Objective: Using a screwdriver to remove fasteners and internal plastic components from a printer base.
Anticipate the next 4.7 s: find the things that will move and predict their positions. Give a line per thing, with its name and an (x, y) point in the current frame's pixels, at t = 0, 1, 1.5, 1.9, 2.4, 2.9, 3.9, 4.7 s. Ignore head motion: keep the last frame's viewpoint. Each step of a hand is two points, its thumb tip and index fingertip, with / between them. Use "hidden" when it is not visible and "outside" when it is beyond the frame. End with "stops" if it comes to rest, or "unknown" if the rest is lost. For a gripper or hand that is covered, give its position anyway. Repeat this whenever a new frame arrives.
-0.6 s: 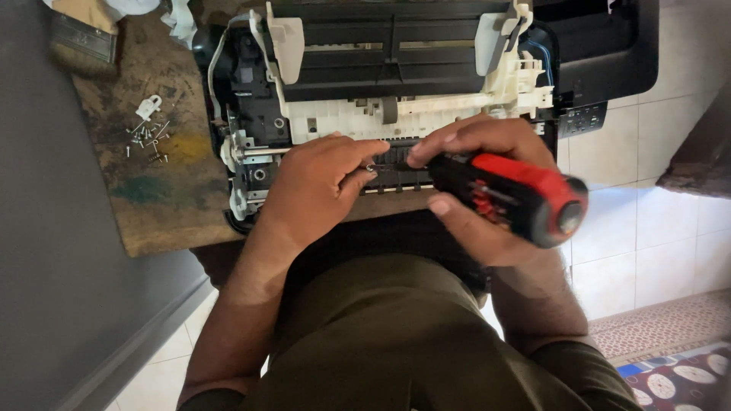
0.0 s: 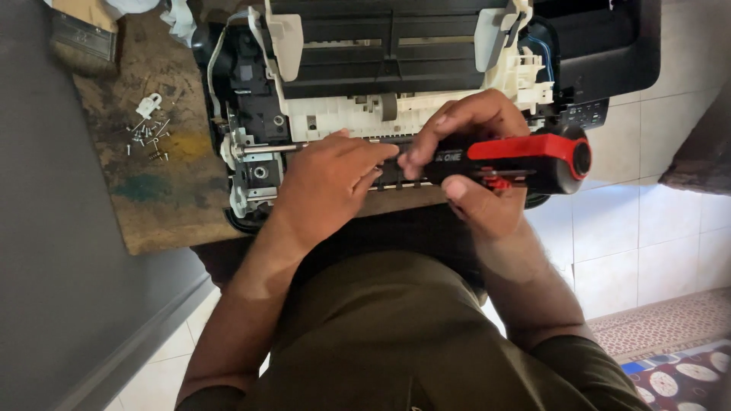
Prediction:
red and black screwdriver: (493, 163) (637, 122) (661, 114) (658, 102) (639, 88) (604, 100) (611, 50) (588, 76)
left hand: (377, 173)/(396, 148) (431, 172)/(437, 129) (432, 169)/(441, 132) (429, 160)/(441, 131) (431, 156)/(441, 132) (431, 156)/(441, 133) (429, 156)/(439, 137) (518, 142)/(531, 70)
right hand: (443, 182)/(445, 134) (581, 120)/(604, 92) (598, 116)/(621, 86) (601, 108)/(623, 78) (579, 97)/(598, 66) (541, 96)/(565, 72) (552, 118)/outside (524, 97)/(628, 76)

